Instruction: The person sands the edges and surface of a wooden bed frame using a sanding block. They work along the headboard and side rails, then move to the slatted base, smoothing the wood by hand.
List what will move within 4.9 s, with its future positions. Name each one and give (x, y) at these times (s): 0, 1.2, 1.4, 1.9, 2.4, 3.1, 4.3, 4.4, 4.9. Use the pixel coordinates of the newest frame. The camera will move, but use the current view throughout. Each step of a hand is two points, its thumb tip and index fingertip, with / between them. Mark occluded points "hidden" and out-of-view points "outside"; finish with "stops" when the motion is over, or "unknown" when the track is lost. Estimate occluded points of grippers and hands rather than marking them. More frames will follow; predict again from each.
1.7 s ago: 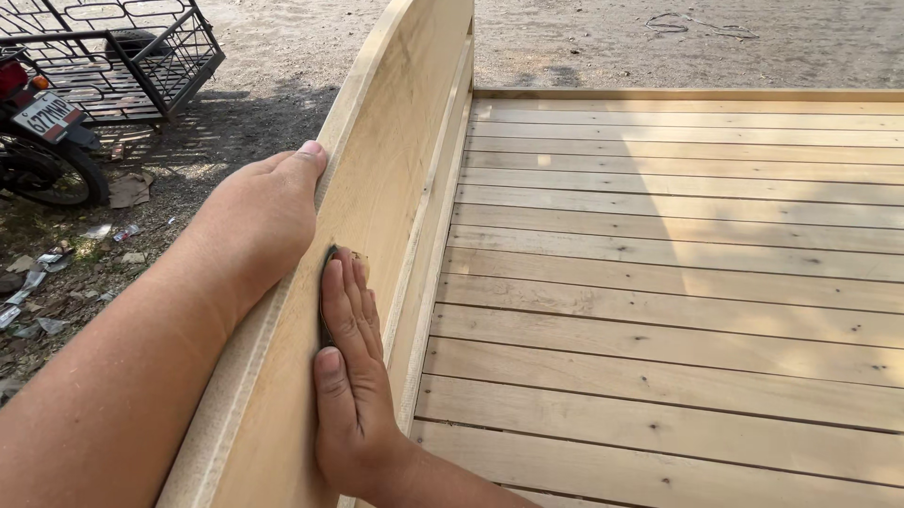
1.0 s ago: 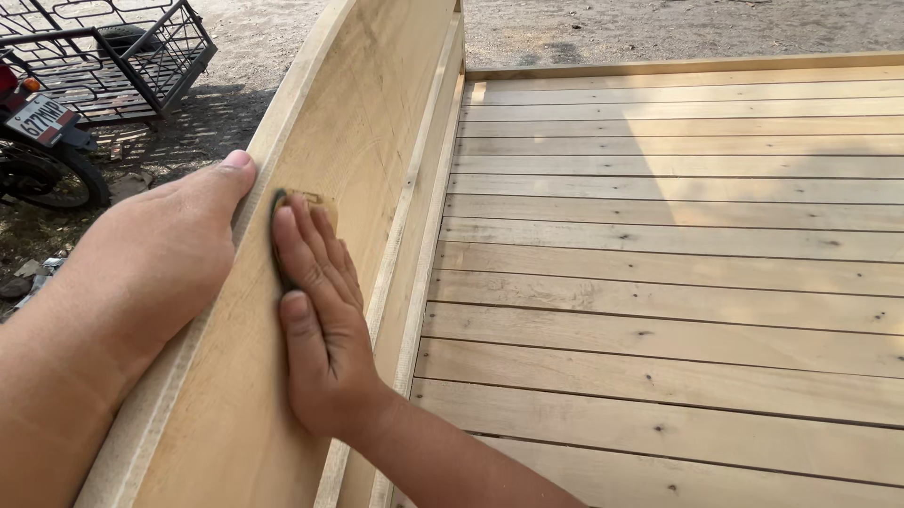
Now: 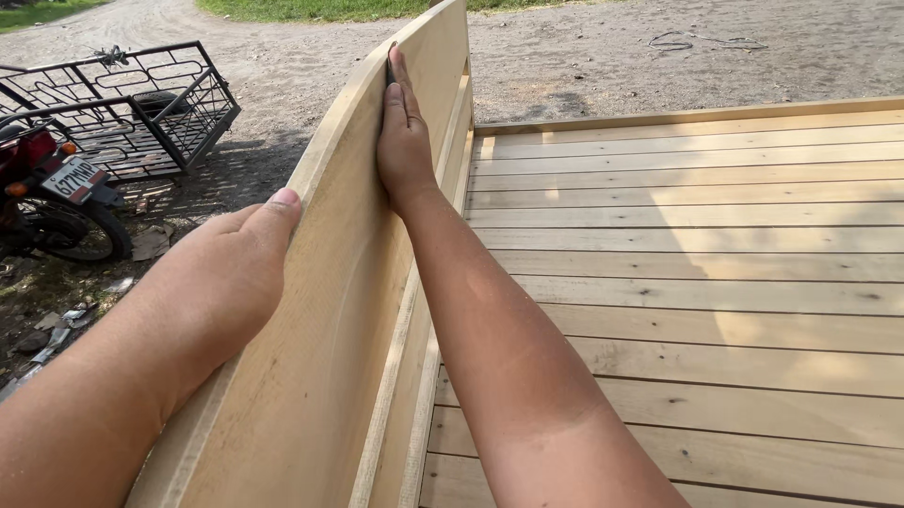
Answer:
folded black sandpaper with tan backing: (391, 68) (392, 52) (338, 138) (374, 104) (405, 84) (407, 139) (422, 161) (419, 174) (411, 168)
left hand: (287, 194)/(295, 234) (304, 193)/(306, 221) (307, 190)/(318, 222) (300, 195)/(316, 230) (295, 192)/(307, 223) (293, 186)/(302, 218) (296, 204)/(286, 229) (296, 204)/(279, 229) (295, 202)/(275, 241)
right hand: (393, 59)/(389, 16) (392, 50)/(383, 6) (348, 191)/(331, 135) (378, 137)/(371, 84) (405, 97)/(401, 61) (406, 163)/(406, 128) (422, 169)/(421, 144) (417, 189)/(416, 163) (409, 193)/(408, 163)

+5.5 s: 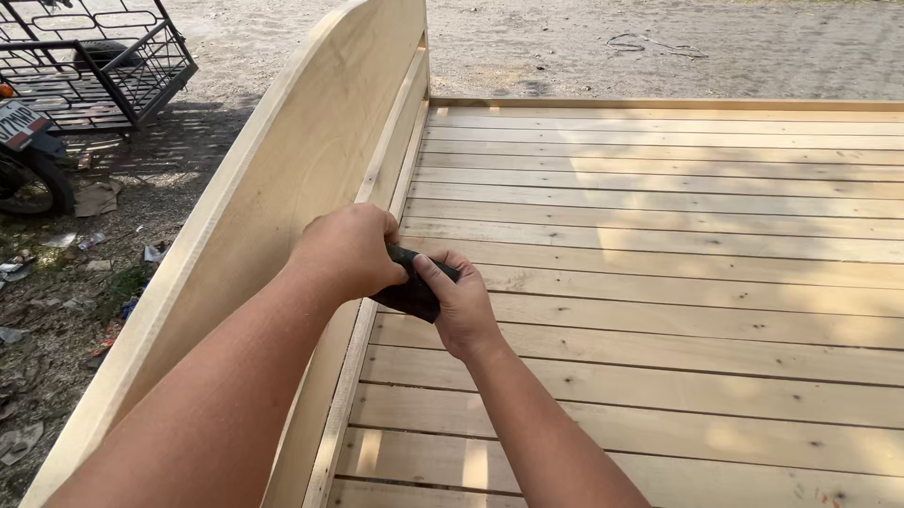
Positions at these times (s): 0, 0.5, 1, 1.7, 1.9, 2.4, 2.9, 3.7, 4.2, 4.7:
folded black sandpaper with tan backing: (410, 284) (395, 226) (277, 227) (278, 204) (280, 203) (299, 180) (326, 119) (319, 145) (221, 301) (321, 142)
left hand: (387, 280)/(381, 260) (395, 271)/(399, 261) (287, 282)/(291, 237) (294, 254)/(292, 223) (302, 247)/(300, 216) (319, 224)/(316, 194) (345, 157)/(341, 132) (336, 190)/(333, 166) (258, 335)/(247, 304) (339, 180)/(332, 158)
right hand: (425, 255)/(420, 259) (514, 394)/(515, 382) (474, 366)/(489, 326) (457, 338)/(477, 299) stops

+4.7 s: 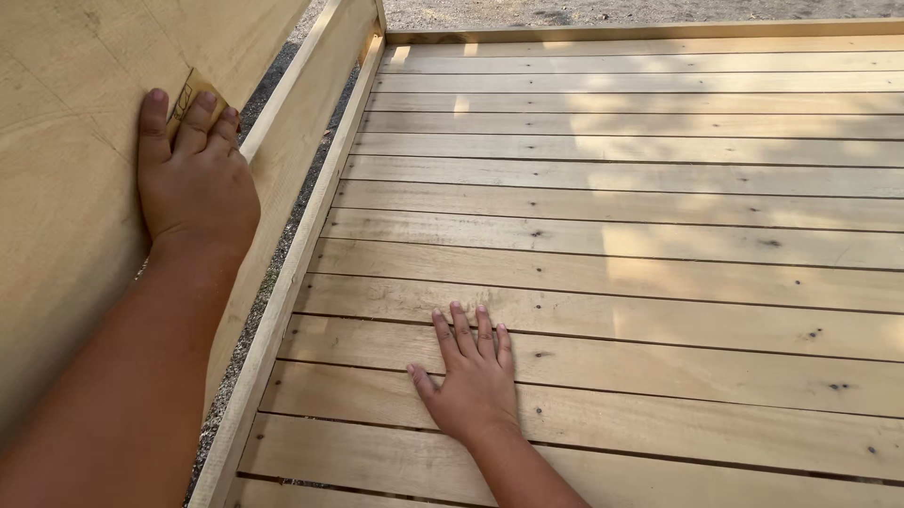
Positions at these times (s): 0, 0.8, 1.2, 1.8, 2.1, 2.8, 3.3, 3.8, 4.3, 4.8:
folded black sandpaper with tan backing: (199, 106) (184, 58) outside (65, 275) (34, 316) outside (97, 180) (126, 56) outside (229, 207)
left hand: (232, 161)/(226, 127) (212, 112)/(212, 66) (75, 397)/(70, 338) (101, 338)/(92, 279) (94, 364)/(84, 312) (68, 394)/(50, 329) (142, 256)/(136, 198) (167, 127)/(166, 69) outside (250, 251)/(253, 224)

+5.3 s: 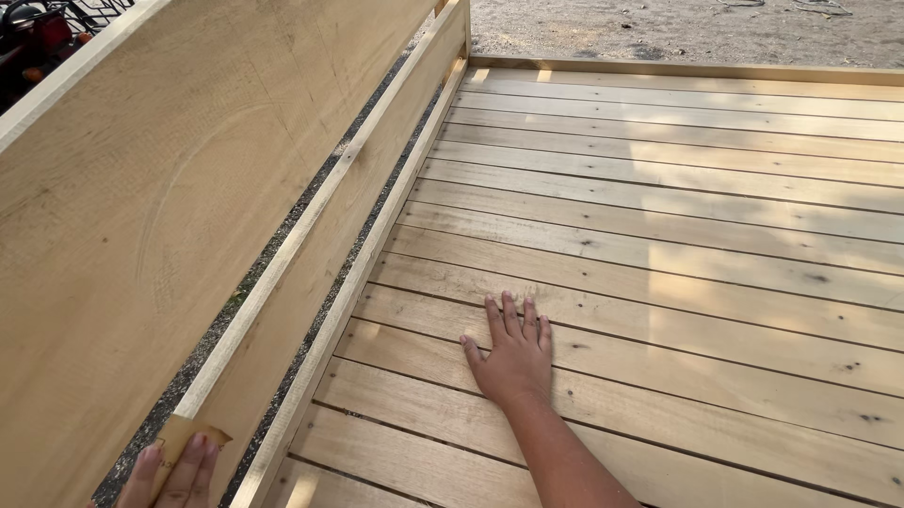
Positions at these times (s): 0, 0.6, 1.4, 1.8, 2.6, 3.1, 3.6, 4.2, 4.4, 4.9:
folded black sandpaper with tan backing: (184, 447) (348, 190) (352, 195) (312, 426) (360, 279) (387, 197) (340, 246) (309, 343) (379, 217) (330, 329)
left hand: (198, 449)/(207, 407) (347, 226)/(350, 193) (362, 232)/(362, 201) (314, 433)/(315, 414) (292, 346)/(257, 327) (286, 333)/(274, 361) (276, 332)/(269, 358) stops
right hand: (464, 337)/(491, 295) (462, 346)/(490, 302) (463, 345)/(490, 303) (447, 345)/(478, 304) (290, 434)/(297, 386) (369, 203)/(381, 185) (325, 254)/(326, 216) (258, 391)/(282, 337) (365, 231)/(373, 211) (316, 338)/(329, 299)

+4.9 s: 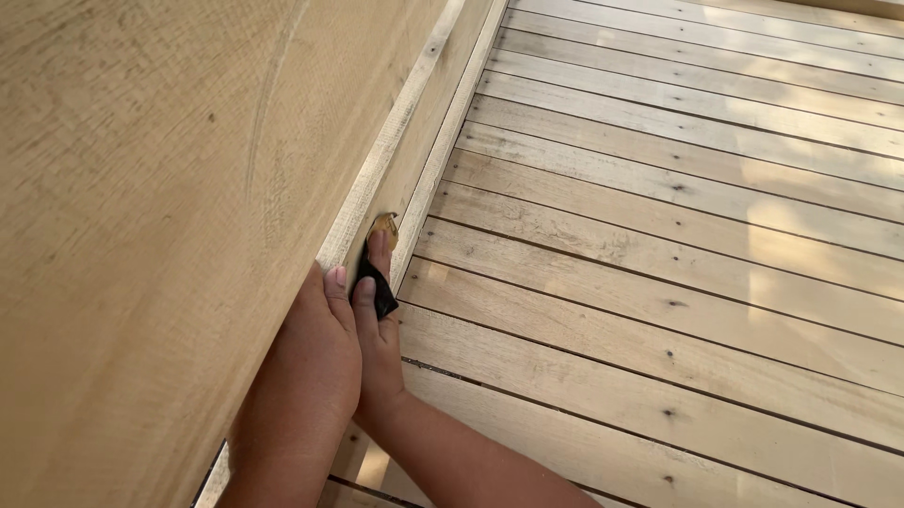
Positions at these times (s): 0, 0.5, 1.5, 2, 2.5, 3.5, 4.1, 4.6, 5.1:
folded black sandpaper with tan backing: (379, 268) (350, 420) (416, 185) (354, 330) outside outside outside outside outside
left hand: (336, 269)/(322, 304) (337, 270)/(324, 319) (309, 372)/(295, 372) outside outside outside outside outside outside
right hand: (366, 278)/(374, 234) (320, 392)/(329, 344) (396, 199)/(388, 185) (336, 343)/(355, 285) outside outside outside outside outside

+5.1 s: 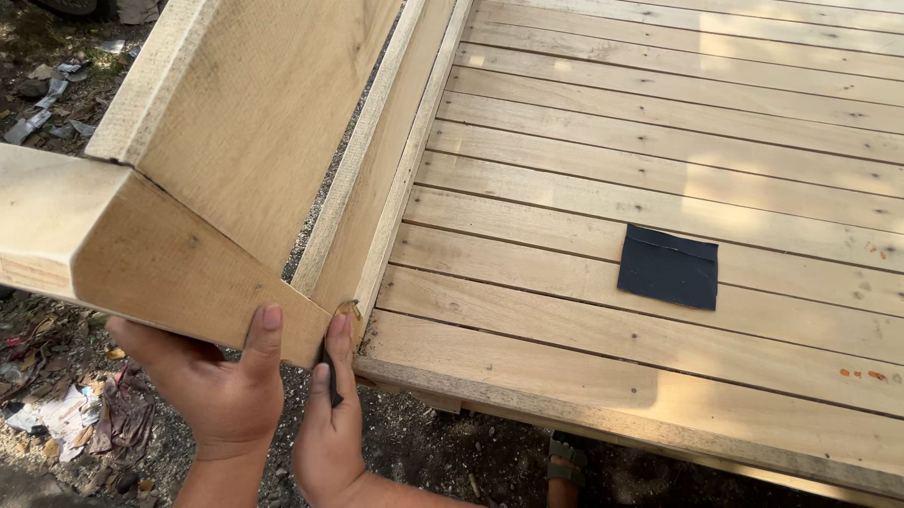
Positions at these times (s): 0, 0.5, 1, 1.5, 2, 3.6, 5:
folded black sandpaper with tan backing: (338, 347) (352, 257) (375, 186) (354, 173) (362, 156) (355, 313) (396, 91)
left hand: (273, 307)/(154, 295) (281, 314)/(147, 285) (278, 314)/(161, 301) (278, 323)/(121, 310) (277, 313)/(143, 298) unknown
right hand: (325, 346)/(339, 303) (344, 267)/(349, 220) (359, 198)/(372, 160) (320, 188)/(315, 182) (336, 160)/(328, 134) (360, 320)/(348, 303) (454, 210)/(474, 164)

